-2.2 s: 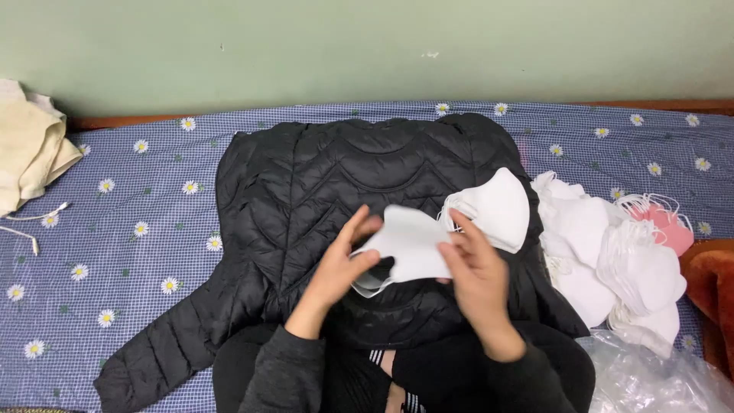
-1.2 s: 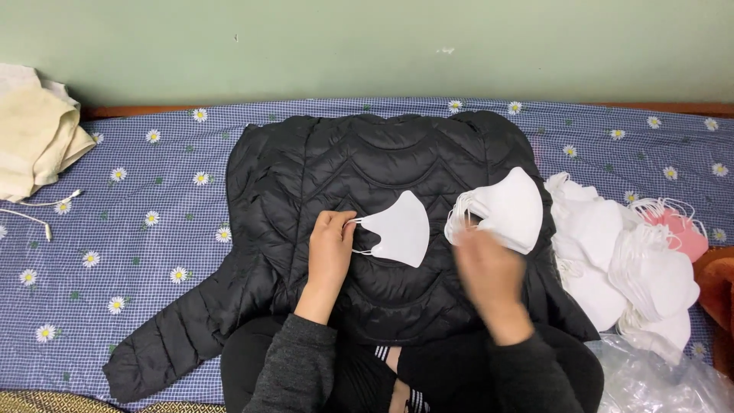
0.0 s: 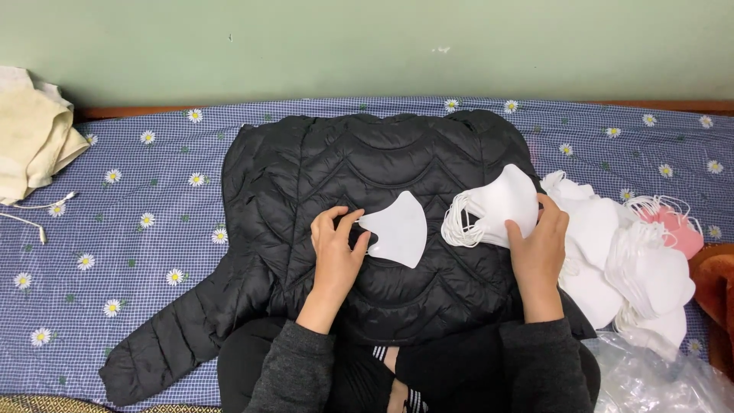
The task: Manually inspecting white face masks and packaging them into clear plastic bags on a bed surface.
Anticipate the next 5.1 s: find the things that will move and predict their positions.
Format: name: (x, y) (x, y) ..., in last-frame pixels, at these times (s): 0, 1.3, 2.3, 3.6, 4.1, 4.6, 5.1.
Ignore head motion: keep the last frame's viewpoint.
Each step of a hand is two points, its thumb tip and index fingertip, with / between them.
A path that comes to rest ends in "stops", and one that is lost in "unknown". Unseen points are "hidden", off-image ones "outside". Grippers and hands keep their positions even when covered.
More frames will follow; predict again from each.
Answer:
white face mask: (509, 203) (510, 203) (419, 214) (399, 227) stops
left hand: (366, 235)/(361, 213) (378, 239)/(374, 217) (372, 229)/(369, 202) (355, 229)/(354, 206) (364, 223)/(362, 203) (368, 228)/(367, 207) (392, 233)/(380, 197)
right hand: (510, 223)/(541, 199) (525, 220)/(543, 196) (443, 230)/(438, 220) (425, 248)/(428, 219) (514, 218)/(543, 202) (514, 222)/(537, 205) (531, 226)/(533, 217)

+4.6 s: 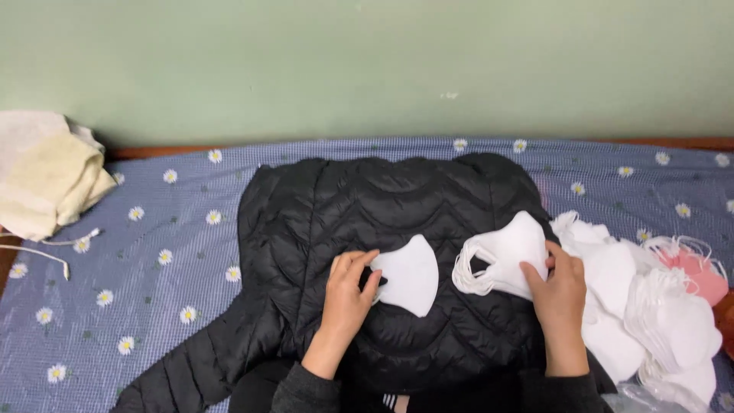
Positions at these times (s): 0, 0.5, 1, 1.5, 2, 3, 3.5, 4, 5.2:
white face mask: (518, 250) (521, 261) (425, 267) (409, 271) (407, 273) (411, 275) (411, 275) (411, 275) hidden
white face mask: hidden hidden (521, 252) (521, 252) (521, 252) (519, 250) (518, 249) (520, 248) (428, 270)
left hand: (377, 273)/(376, 252) (401, 282)/(388, 245) (371, 268)/(371, 250) (360, 267)/(361, 249) (356, 269)/(360, 256) (367, 266)/(363, 246) (370, 268)/(367, 249) (373, 269)/(369, 248) (377, 273)/(376, 249)
right hand: (525, 266)/(548, 249) (542, 276)/(544, 265) (450, 280)/(455, 253) (434, 287)/(434, 261) (431, 286)/(429, 264) (520, 267)/(550, 243) (519, 266)/(550, 242) (535, 261)/(551, 237) (456, 281)/(458, 259)

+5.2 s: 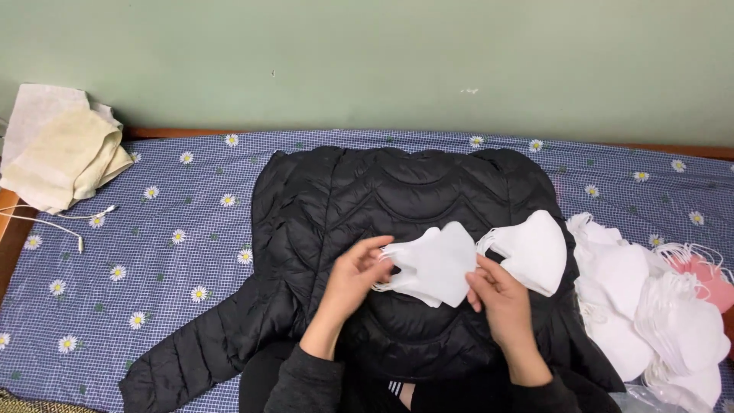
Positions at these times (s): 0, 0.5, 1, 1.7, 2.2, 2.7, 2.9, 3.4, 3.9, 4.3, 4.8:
white face mask: (443, 264) (423, 265) (424, 266) (427, 265) (427, 265) (427, 265) hidden hidden hidden hidden hidden
white face mask: (537, 251) (537, 251) (537, 251) (535, 247) (536, 248) (488, 255) (438, 258) (425, 265) stops
left hand: (392, 263)/(392, 240) (377, 262)/(376, 243) (379, 263)/(375, 242) (383, 254)/(377, 237) (386, 254)/(381, 237) (430, 270)/(410, 207) (407, 266)/(404, 229) (378, 259)/(380, 240) (376, 259)/(377, 245) (386, 261)/(382, 236) (381, 248)/(381, 233)
right hand: (470, 277)/(472, 255) (447, 279)/(449, 254) (454, 280)/(456, 255) (533, 263)/(566, 240) (552, 257)/(575, 236) (514, 278)/(525, 247) (466, 272)/(469, 245) (449, 276)/(457, 246) (444, 279)/(447, 253) (519, 263)/(524, 259) (535, 262)/(566, 241)

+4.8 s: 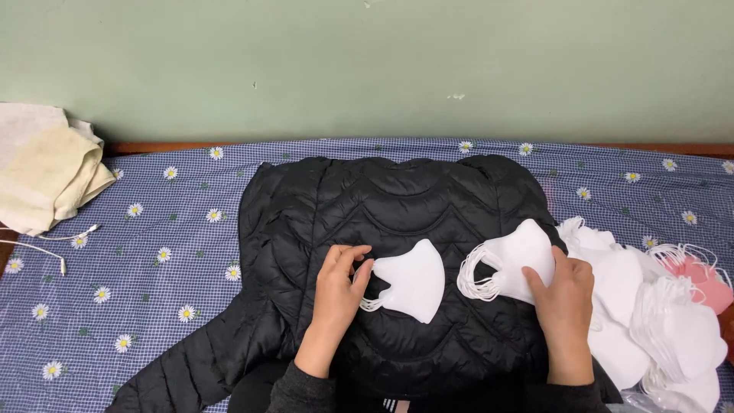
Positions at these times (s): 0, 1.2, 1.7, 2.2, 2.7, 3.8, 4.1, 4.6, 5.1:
white face mask: (524, 258) (516, 262) (423, 279) (416, 279) stops
left hand: (370, 264)/(370, 248) (349, 282)/(355, 273) (377, 275)/(379, 255) (370, 276)/(369, 256) (361, 282)/(369, 261) (374, 282)/(371, 254) stops
right hand: (528, 271)/(559, 248) (547, 278)/(555, 270) (447, 291)/(449, 268) (439, 291)/(443, 261) (438, 292)/(434, 266) (522, 274)/(555, 252) (523, 273)/(555, 251) (528, 271)/(562, 247) (528, 271)/(552, 242)

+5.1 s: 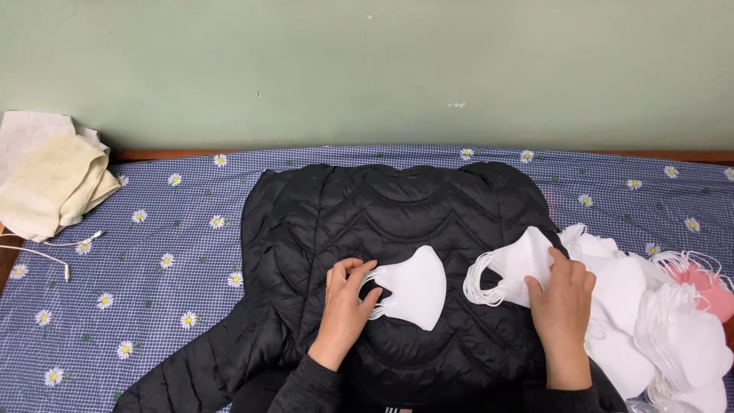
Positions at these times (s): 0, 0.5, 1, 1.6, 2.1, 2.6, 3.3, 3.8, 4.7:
white face mask: (528, 264) (517, 277) (420, 286) (417, 286) (417, 288) (417, 288) (417, 288) (417, 288) hidden
white face mask: hidden hidden (531, 266) (531, 266) (531, 266) (529, 266) (529, 267) (531, 264) (417, 286)
left hand: (377, 291)/(373, 262) (407, 298)/(396, 258) (373, 279)/(375, 263) (368, 286)/(371, 266) (379, 285)/(371, 259) (378, 284)/(373, 261) (378, 286)/(375, 263) (380, 287)/(377, 265) (371, 284)/(372, 264)
right hand: (531, 279)/(554, 250) (538, 296)/(552, 270) (447, 294)/(445, 271) (437, 297)/(437, 273) (537, 273)/(542, 255) (537, 282)/(555, 265) (536, 282)/(558, 269) (546, 277)/(564, 255) (442, 301)/(447, 268)

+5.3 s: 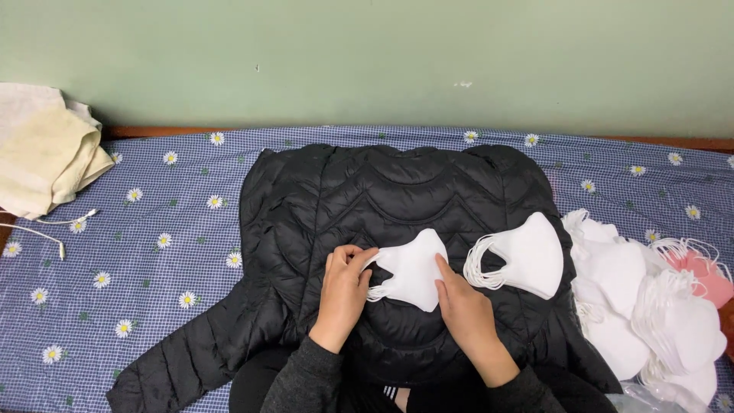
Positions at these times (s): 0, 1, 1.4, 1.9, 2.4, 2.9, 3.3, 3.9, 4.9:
white face mask: (533, 254) (531, 250) (530, 250) (529, 252) (528, 252) (475, 294) (421, 269) stops
left hand: (365, 273)/(374, 249) (380, 269)/(374, 242) (382, 269)/(375, 242) (382, 271)/(376, 243) (384, 274)/(377, 244) (422, 310)/(397, 240) (369, 265)/(367, 246) (364, 269)/(370, 252) (374, 267)/(366, 244)
right hand: (438, 287)/(440, 258) (531, 263)/(561, 243) (535, 262)/(560, 241) (557, 254)/(557, 252) (557, 252)/(554, 253) (501, 306)/(502, 301) (448, 274)/(454, 249) (448, 275)/(433, 257) (535, 263)/(561, 248)

